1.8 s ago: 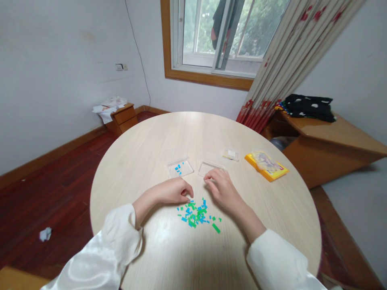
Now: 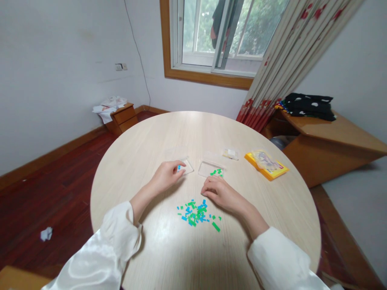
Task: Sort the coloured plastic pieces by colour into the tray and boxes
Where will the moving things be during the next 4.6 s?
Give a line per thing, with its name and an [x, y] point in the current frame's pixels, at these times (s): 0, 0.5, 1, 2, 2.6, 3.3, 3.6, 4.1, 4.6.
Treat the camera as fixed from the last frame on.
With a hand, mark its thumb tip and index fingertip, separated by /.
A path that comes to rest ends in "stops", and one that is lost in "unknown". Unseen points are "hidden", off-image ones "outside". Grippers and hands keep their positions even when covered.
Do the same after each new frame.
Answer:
small blue plastic piece: [178, 207] [178, 207] [178, 207] [178, 207] [178, 207] [179, 206] [183, 185] [176, 163] hidden
left hand: [183, 172]/[185, 168] [189, 200]/[197, 203] [189, 189]/[192, 191] [178, 166]/[181, 162] [191, 187]/[185, 192] [178, 206]/[177, 207] [184, 182]/[181, 185] [176, 164]/[177, 166] [177, 163]/[177, 167]
right hand: [203, 191]/[202, 197] [224, 168]/[221, 167] [207, 181]/[204, 183] [196, 204]/[193, 206] [220, 170]/[218, 172] [222, 169]/[219, 168] [205, 184]/[202, 186] [191, 208]/[189, 206] [191, 204]/[190, 205]

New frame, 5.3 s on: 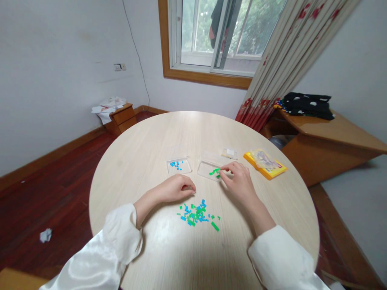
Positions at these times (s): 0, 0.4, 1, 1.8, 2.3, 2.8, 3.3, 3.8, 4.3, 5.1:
green plastic block: hidden hidden hidden [193, 207] [201, 185] [218, 173] hidden hidden hidden hidden
left hand: [194, 192]/[196, 195] [200, 198]/[208, 202] [199, 195]/[202, 199] [175, 164]/[175, 157] [180, 168]/[177, 175] [201, 197]/[208, 201] [202, 200]/[208, 206] [196, 192]/[199, 195] [176, 164]/[179, 165] [179, 164]/[181, 162]
right hand: [220, 171]/[220, 172] [220, 169]/[219, 168] [216, 171]/[214, 169] [193, 211]/[193, 206] [202, 187]/[201, 187] [220, 168]/[219, 165] [220, 169]/[217, 165] [219, 170]/[216, 167] [188, 201]/[185, 203] [187, 203]/[187, 203]

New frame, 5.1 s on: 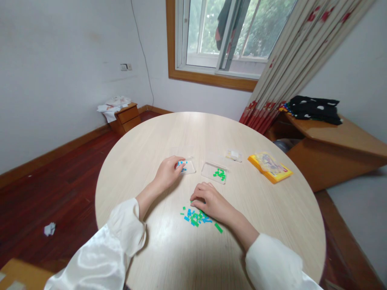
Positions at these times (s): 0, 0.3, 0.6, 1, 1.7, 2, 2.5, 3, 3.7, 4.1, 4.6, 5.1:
small blue plastic piece: hidden hidden [204, 204] [204, 204] [201, 201] [197, 194] [197, 194] [182, 165] hidden hidden hidden hidden
small green plastic piece: [184, 208] [184, 208] [184, 208] [184, 208] [184, 208] [184, 208] [184, 208] [184, 208] [183, 211] [189, 204] [193, 198] hidden
left hand: [183, 164]/[186, 162] [185, 166]/[181, 173] [189, 175]/[181, 181] [196, 197]/[204, 200] [200, 199]/[201, 203] [192, 179]/[193, 183] [198, 192]/[198, 196] [181, 165]/[185, 166] [183, 164]/[185, 163] [183, 163]/[185, 163] [186, 167]/[185, 170] [197, 203]/[199, 205]
right hand: [191, 204]/[190, 203] [199, 189]/[199, 191] [222, 170]/[221, 172] [227, 167]/[224, 166] [225, 169]/[222, 167] [218, 172]/[214, 171] [217, 173]/[212, 172] [189, 208]/[184, 212] [190, 211]/[181, 214] [196, 201]/[186, 203] [195, 196]/[192, 198] [226, 168]/[224, 166]

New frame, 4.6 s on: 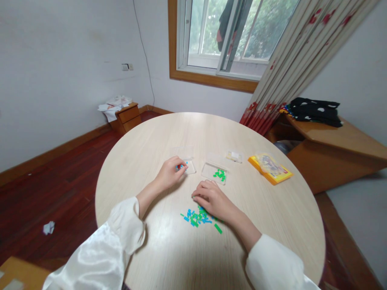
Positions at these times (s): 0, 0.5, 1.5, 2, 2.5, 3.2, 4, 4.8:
thin green plastic piece: [182, 214] [182, 214] [182, 214] [182, 214] [180, 215] [201, 188] hidden hidden
left hand: [186, 167]/[185, 170] [197, 203]/[199, 206] [197, 195]/[200, 197] [183, 168]/[186, 169] [181, 166]/[184, 163] [191, 174]/[190, 177] [190, 200]/[195, 204] [188, 206]/[191, 211]
right hand: [195, 197]/[193, 198] [227, 169]/[224, 167] [224, 170]/[221, 168] [212, 178]/[206, 178] [184, 218]/[179, 220] [205, 189]/[199, 190] [225, 170]/[223, 171] [225, 170]/[221, 168]

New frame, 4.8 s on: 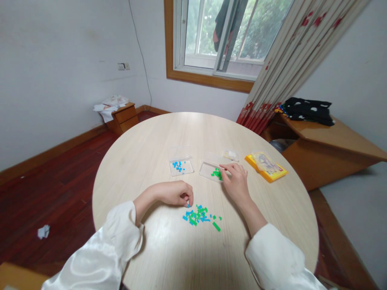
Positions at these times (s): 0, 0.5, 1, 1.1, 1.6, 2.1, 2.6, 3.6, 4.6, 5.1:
small blue plastic piece: [188, 205] [182, 167] hidden hidden hidden hidden hidden hidden hidden hidden
small blue plastic piece: hidden hidden [199, 207] [199, 207] [199, 207] [199, 207] [199, 207] [196, 198] hidden hidden
left hand: [186, 206]/[189, 210] [181, 170]/[186, 168] [196, 194]/[200, 197] [198, 203]/[201, 206] [194, 204]/[197, 207] [190, 179]/[184, 186] [194, 190]/[187, 194] [193, 198]/[198, 202] [180, 166]/[181, 150] [181, 166]/[182, 153]
right hand: [222, 169]/[219, 167] [219, 171]/[216, 170] [218, 171]/[214, 169] [218, 170]/[214, 169] [218, 170]/[214, 170] [197, 197]/[196, 196] [196, 199]/[196, 197] [215, 172]/[212, 170] [193, 214]/[188, 217] [198, 197]/[191, 198]

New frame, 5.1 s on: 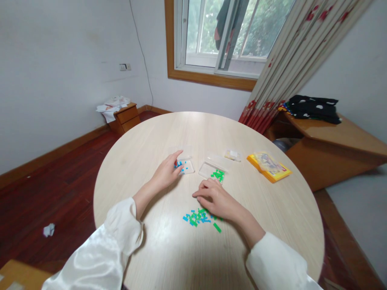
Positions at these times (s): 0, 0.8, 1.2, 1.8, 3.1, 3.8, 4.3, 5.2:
small green plastic piece: hidden [203, 210] [206, 210] [212, 176] hidden hidden hidden hidden
green plastic block: hidden hidden hidden hidden [202, 211] [202, 211] [214, 174] hidden
blue plastic block: hidden hidden [185, 218] [185, 218] [185, 218] [185, 218] [186, 217] [187, 180]
left hand: [182, 166]/[183, 153] [186, 174]/[190, 174] [185, 169]/[187, 166] [195, 209]/[198, 208] [180, 167]/[182, 167] [190, 208]/[186, 203] [184, 224]/[182, 211] [185, 182]/[184, 183]
right hand: [199, 197]/[192, 198] [205, 208]/[201, 208] [206, 212]/[205, 211] [214, 175]/[213, 178] [206, 212]/[202, 213] [205, 210]/[201, 213] [216, 175]/[215, 176] [211, 181]/[209, 182]

